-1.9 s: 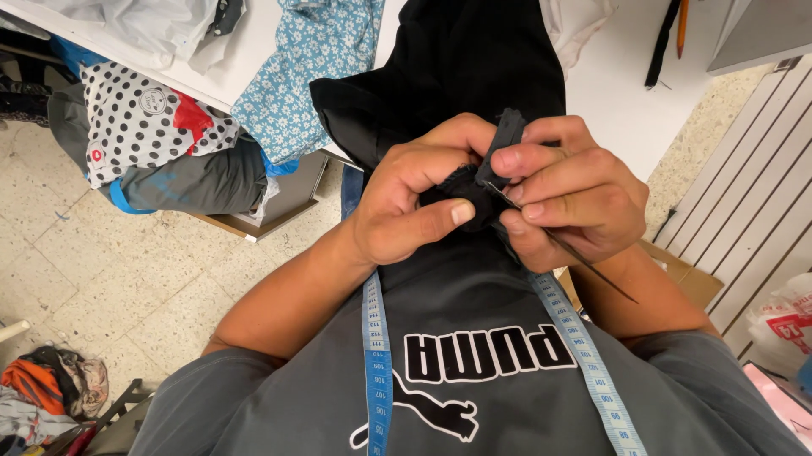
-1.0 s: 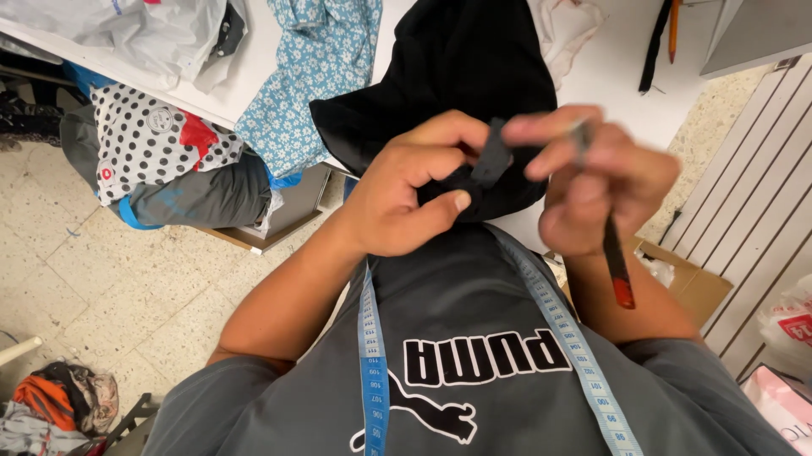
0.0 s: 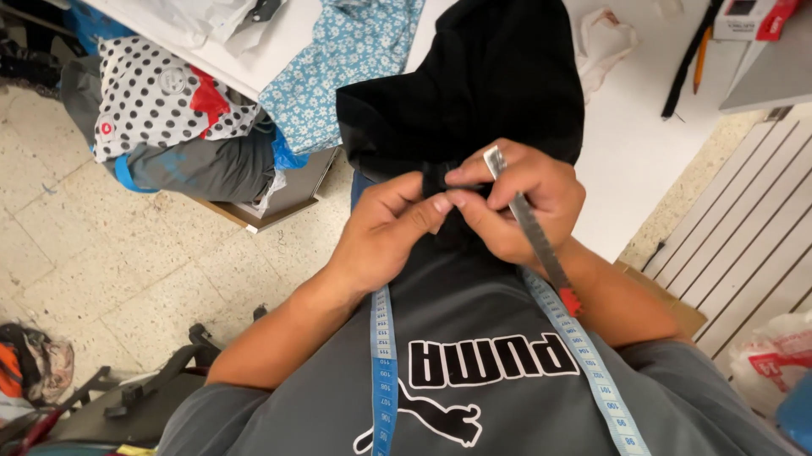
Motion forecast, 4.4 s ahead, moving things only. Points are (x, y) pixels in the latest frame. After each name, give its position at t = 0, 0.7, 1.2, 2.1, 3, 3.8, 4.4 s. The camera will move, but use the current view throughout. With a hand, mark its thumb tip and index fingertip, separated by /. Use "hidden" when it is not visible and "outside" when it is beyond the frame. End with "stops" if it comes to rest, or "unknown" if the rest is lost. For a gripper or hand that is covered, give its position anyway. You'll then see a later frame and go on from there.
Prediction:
black garment with zipper: (472, 114) (502, 86) (497, 81) (500, 93) (505, 93) (512, 89) (518, 79)
metal blade with red end: (530, 231) (643, 296) (566, 248) (583, 259) (590, 257) (603, 259) (622, 211)
left hand: (449, 201)/(449, 203) (517, 149)/(510, 160) (519, 165)/(513, 183) (541, 200)/(508, 212) (534, 206)/(527, 219) (538, 204)/(509, 211) (508, 163)/(495, 163)
right hand: (458, 188)/(498, 198) (599, 335)/(594, 242) (541, 216)/(561, 210) (555, 228)/(576, 225) (561, 233)/(584, 232) (580, 223)/(600, 232) (529, 148)/(558, 151)

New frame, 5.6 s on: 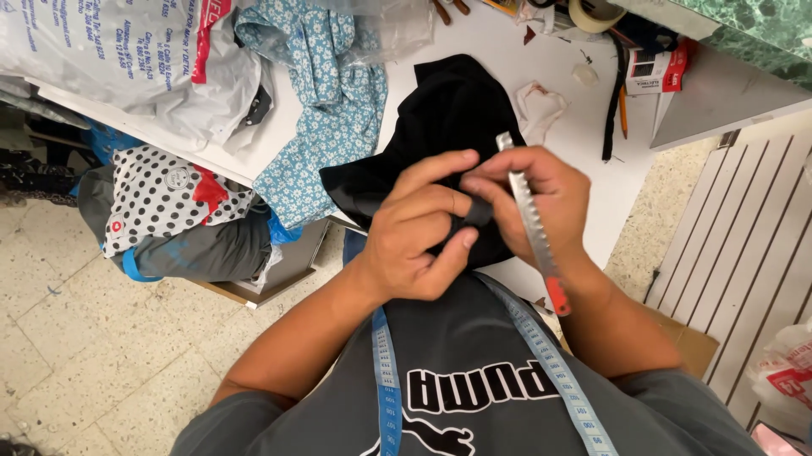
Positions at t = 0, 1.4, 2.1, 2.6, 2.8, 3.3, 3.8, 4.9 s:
black garment with zipper: (438, 137) (435, 154) (438, 152) (439, 153) (437, 153) (451, 148) (435, 158) (451, 152)
metal blade with red end: (533, 224) (534, 268) (537, 267) (531, 264) (542, 272) (490, 226) (477, 258) (518, 330)
left hand: (476, 228)/(446, 252) (475, 228)/(458, 248) (470, 238)/(461, 255) (468, 235)/(461, 249) (471, 249)/(463, 263) (444, 221)/(414, 230) (416, 224)/(408, 250) (457, 209)/(451, 230)
right hand: (466, 178)/(487, 161) (493, 237)/(505, 239) (494, 238)/(510, 244) (490, 232)/(500, 240) (501, 238)/(511, 242) (427, 235)/(450, 198) (422, 243)/(441, 245) (485, 351)/(449, 318)

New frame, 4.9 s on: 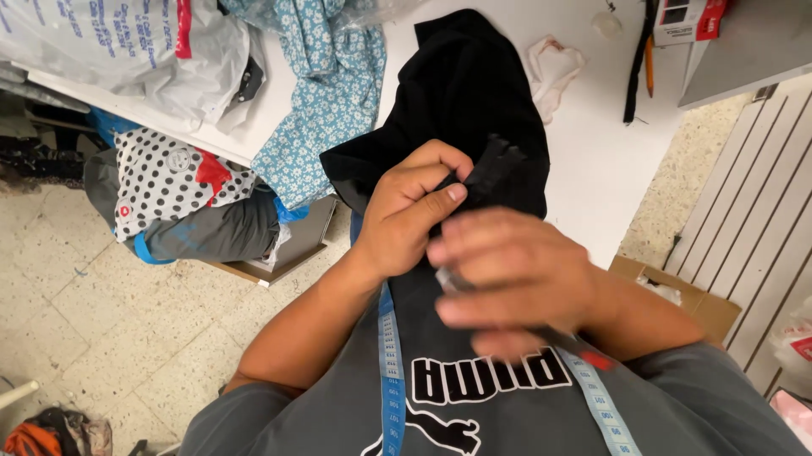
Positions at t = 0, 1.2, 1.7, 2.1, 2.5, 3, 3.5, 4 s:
black garment with zipper: (454, 124) (448, 159) (426, 213) (451, 231) (588, 347) (641, 238) (616, 242) (601, 265)
metal blade with red end: (527, 322) (516, 290) (518, 276) (543, 330) outside (657, 169) (688, 180) (643, 203)
left hand: (461, 189)/(455, 211) (441, 258)/(431, 272) (469, 273)/(466, 286) (472, 289)/(488, 283) outside (592, 196)/(587, 200) (637, 207)/(643, 211) (643, 245)/(665, 261)
right hand: (491, 345)/(452, 309) (462, 264)/(465, 268) (458, 260)/(470, 240) (487, 312)/(496, 311) outside (596, 187)/(600, 182) (643, 228)/(646, 218) (639, 222)/(627, 222)

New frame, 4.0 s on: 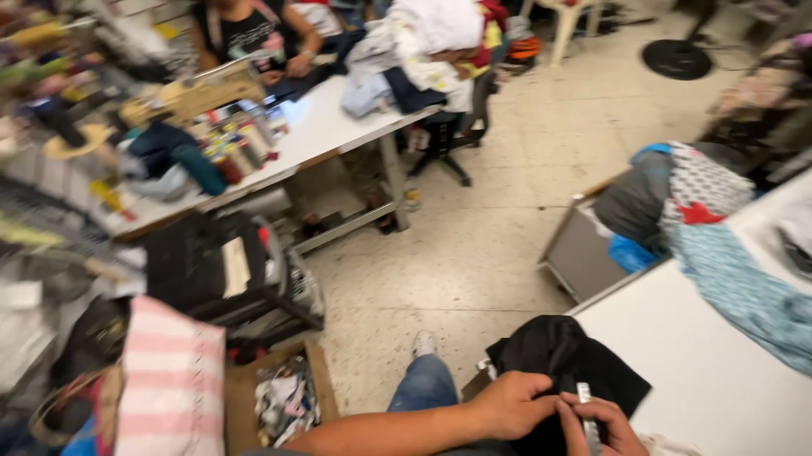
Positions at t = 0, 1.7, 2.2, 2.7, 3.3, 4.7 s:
black garment with zipper: (561, 361) (546, 350) (552, 347) (566, 357) (561, 360) (592, 372)
metal blade with red end: (591, 431) hidden hidden hidden outside outside
left hand: (562, 400)/(533, 409) (571, 408)/(567, 413) (586, 409)/(583, 405) (581, 396)/(577, 404) (579, 404)/(588, 402) (569, 418)/(556, 428)

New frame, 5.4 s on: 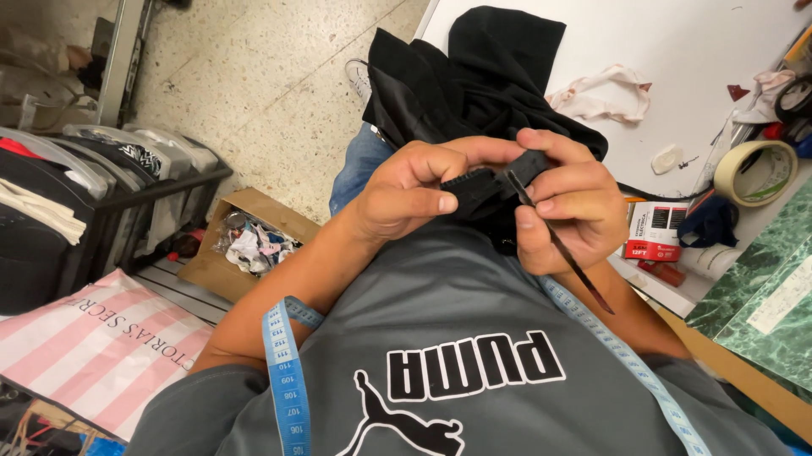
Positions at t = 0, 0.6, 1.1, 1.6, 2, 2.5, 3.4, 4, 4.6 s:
black garment with zipper: (480, 101) (478, 101) (490, 98) (478, 110) (471, 132) (476, 119) (480, 126) (472, 96) (436, 89)
metal blade with red end: (558, 243) (539, 227) (566, 202) (536, 234) (565, 173) (533, 159) (563, 163) (505, 186) (538, 109)
left hand: (452, 203)/(442, 212) (445, 213)/(435, 217) (454, 196)/(423, 193) (449, 189)/(451, 177) (425, 187)/(428, 182) (429, 195)/(416, 186) (434, 153)/(446, 160) (449, 164)/(459, 139) (475, 161)/(465, 171)
right hand: (515, 206)/(535, 206) (513, 199)/(525, 207) (479, 176)/(509, 178) (454, 208)/(488, 218) (502, 131)/(528, 138) (463, 160)/(484, 143) (549, 116)/(554, 125) (436, 177)/(479, 139) (479, 96)/(510, 115)

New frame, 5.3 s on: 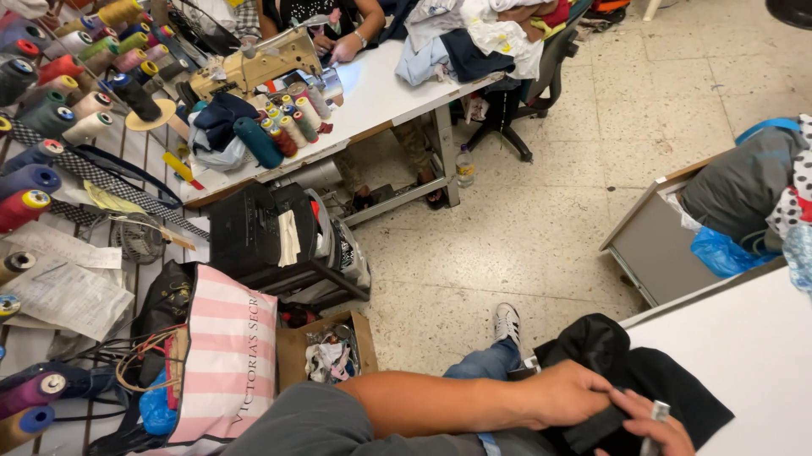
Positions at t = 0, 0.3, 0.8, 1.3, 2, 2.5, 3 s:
black garment with zipper: (628, 380) (632, 381) (633, 398) (615, 403) (615, 398) (662, 401) (673, 405)
metal blade with red end: (653, 433) (682, 444) outside outside outside outside outside
left hand: (615, 399)/(618, 413) (636, 417)/(608, 423) (630, 422)/(621, 420) (629, 423)/(636, 421) (639, 422)/(653, 408) (639, 448)/(631, 450) (649, 451)/(632, 450)
right hand: (595, 445)/(625, 423) (643, 430)/(658, 446) (648, 427)/outside (638, 409)/(653, 418) outside outside outside

